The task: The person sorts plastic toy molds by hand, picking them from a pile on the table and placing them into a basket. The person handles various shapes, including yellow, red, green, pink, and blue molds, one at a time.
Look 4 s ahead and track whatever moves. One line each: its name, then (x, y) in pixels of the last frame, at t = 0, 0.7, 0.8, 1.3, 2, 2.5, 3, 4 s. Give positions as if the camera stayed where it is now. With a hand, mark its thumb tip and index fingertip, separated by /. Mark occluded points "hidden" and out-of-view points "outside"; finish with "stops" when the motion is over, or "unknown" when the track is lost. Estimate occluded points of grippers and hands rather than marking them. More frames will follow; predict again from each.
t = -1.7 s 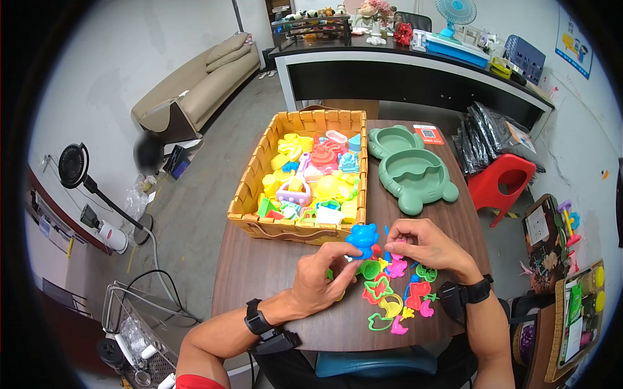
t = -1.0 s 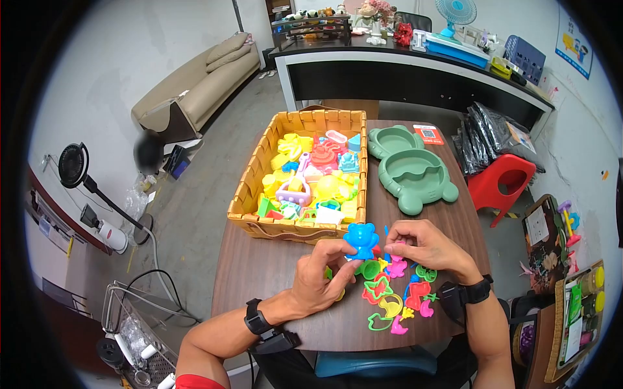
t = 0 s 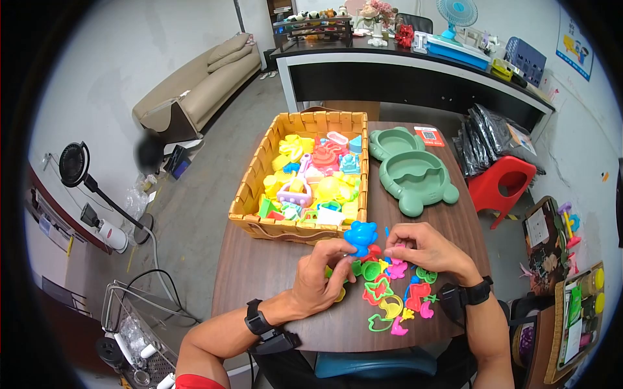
blue bear-shaped mold: (361, 237) (361, 238) (361, 239) (359, 236) (365, 243) (347, 225) (313, 194) (310, 211)
left hand: (337, 245)/(321, 201) (336, 244)/(320, 202) (334, 245)/(319, 203) (332, 246)/(316, 204) (332, 246)/(315, 205) (329, 242)/(313, 202) (327, 241)/(312, 199) (358, 261)/(361, 242)

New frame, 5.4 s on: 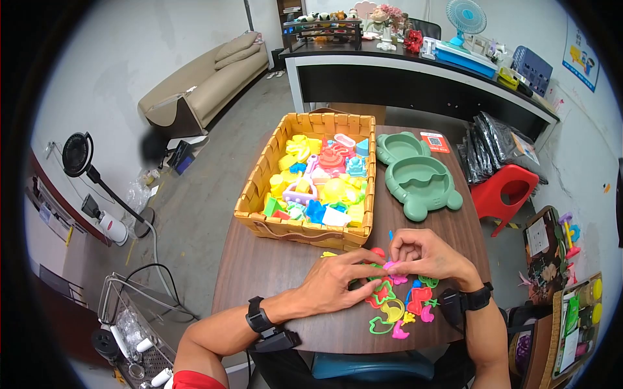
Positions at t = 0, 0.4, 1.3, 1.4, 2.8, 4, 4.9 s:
blue bear-shaped mold: (314, 211) (314, 211) (314, 211) (314, 211) (314, 211) (314, 211) (387, 165)
small pink mold: (391, 266) (393, 260) (327, 208) (327, 208) (327, 208) (390, 196) (394, 179)
left hand: (374, 282)/(379, 268) (375, 281)/(380, 265) (371, 281)/(378, 259) (374, 281)/(380, 258) (386, 296)/(395, 263) (439, 262)/(440, 248) (442, 259)/(444, 246)
right hand: (381, 270)/(387, 260) (387, 250)/(391, 252) (385, 251)/(388, 255) (385, 251)/(388, 256) (396, 274)/(386, 256) (396, 194)/(389, 192) (384, 178)/(381, 173)

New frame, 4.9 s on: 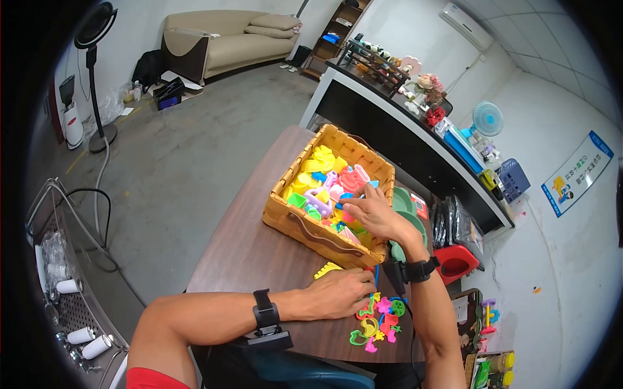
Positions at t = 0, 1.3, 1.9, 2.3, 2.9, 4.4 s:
blue bear-shaped mold: (345, 200) (289, 187) stops
small pink mold: (348, 216) (293, 201) stops
right hand: (335, 210)/(333, 205) (390, 238)/(384, 229) (354, 262)/(342, 267) (330, 265)/(320, 265) (327, 270)/(319, 268) (319, 275)/(311, 270)

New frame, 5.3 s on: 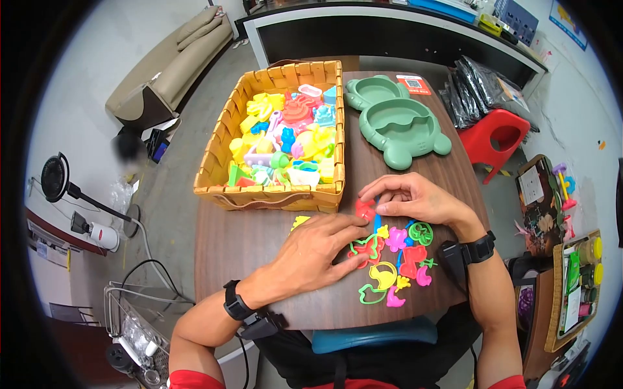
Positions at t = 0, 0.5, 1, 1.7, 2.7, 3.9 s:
small rounded red mold: (365, 209) (372, 211) (373, 204) (381, 212) (246, 156) (246, 156)

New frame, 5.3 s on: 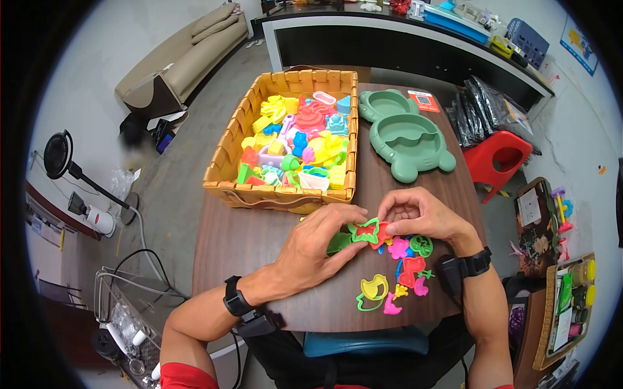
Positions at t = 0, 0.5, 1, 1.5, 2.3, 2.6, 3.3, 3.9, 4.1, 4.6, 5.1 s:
coral-red animal-shaped mold: (377, 233) (397, 232) (374, 228) (378, 233) (385, 199) (383, 199) (382, 202) (382, 208) (382, 209) (382, 212) (379, 214)
right hand: (379, 230)/(371, 220) (383, 223)/(379, 220) (381, 224)/(383, 215) (381, 248)/(365, 227) (381, 205)/(373, 184) (380, 208)/(372, 182) (382, 213)/(375, 189) (381, 217)/(373, 193) (381, 220)/(372, 195) (378, 223)/(369, 201) (376, 225)/(368, 202)

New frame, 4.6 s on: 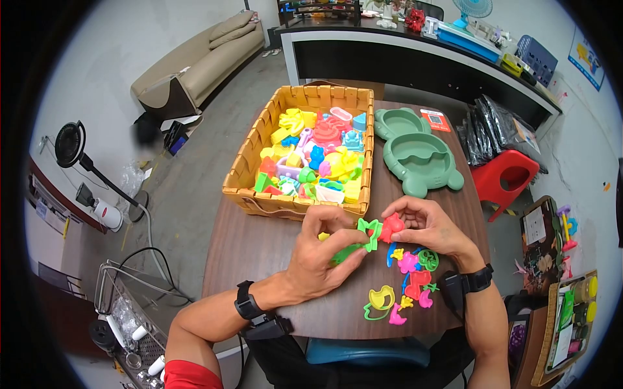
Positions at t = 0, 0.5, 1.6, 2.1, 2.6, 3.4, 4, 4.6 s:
coral-red animal-shaped mold: (389, 228) (386, 230) (386, 232) (388, 234) (389, 229) (395, 220) (387, 238) (383, 241)
right hand: (384, 238)/(376, 215) (383, 239)/(375, 217) (382, 242)/(374, 220) (385, 240)/(378, 218) (387, 238)/(381, 215) (392, 231)/(391, 207) (388, 252)/(385, 222) (383, 254)/(377, 224)

